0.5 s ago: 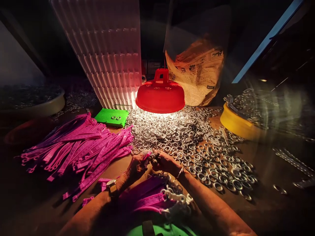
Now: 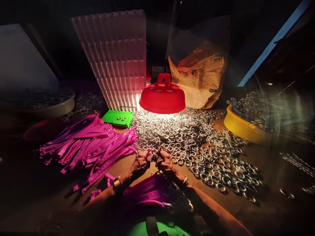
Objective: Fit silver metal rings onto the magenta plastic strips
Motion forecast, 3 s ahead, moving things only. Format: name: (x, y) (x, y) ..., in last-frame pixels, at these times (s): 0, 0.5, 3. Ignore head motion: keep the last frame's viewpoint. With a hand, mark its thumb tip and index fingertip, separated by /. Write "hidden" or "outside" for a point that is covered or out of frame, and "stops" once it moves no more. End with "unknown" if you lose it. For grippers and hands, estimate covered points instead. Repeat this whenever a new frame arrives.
magenta plastic strip: (148, 155) (140, 155) hidden
left hand: (154, 156)/(151, 162) (145, 156)/(144, 163) (163, 193)/(161, 209)
right hand: (158, 160)/(155, 158) (149, 157)/(149, 159) unknown

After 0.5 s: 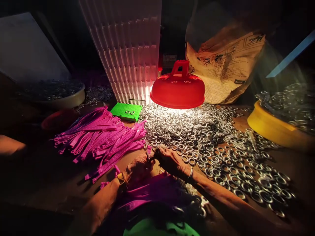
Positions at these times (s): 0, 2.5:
left hand: (155, 153)/(152, 161) (175, 198)/(172, 214)

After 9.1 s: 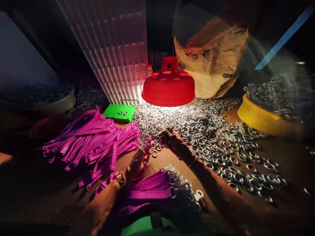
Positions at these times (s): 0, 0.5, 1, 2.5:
magenta plastic strip: (148, 148) (154, 152) (154, 152) hidden
silver metal ring: (160, 135) (162, 146) (161, 144) hidden
left hand: (149, 146)/(150, 152) (158, 147)/(153, 155) (162, 148)/(155, 153) (170, 215)/(167, 234)
right hand: (162, 131)/(163, 134) (163, 144)/(156, 146) (161, 145)/(159, 147) outside/(164, 215)

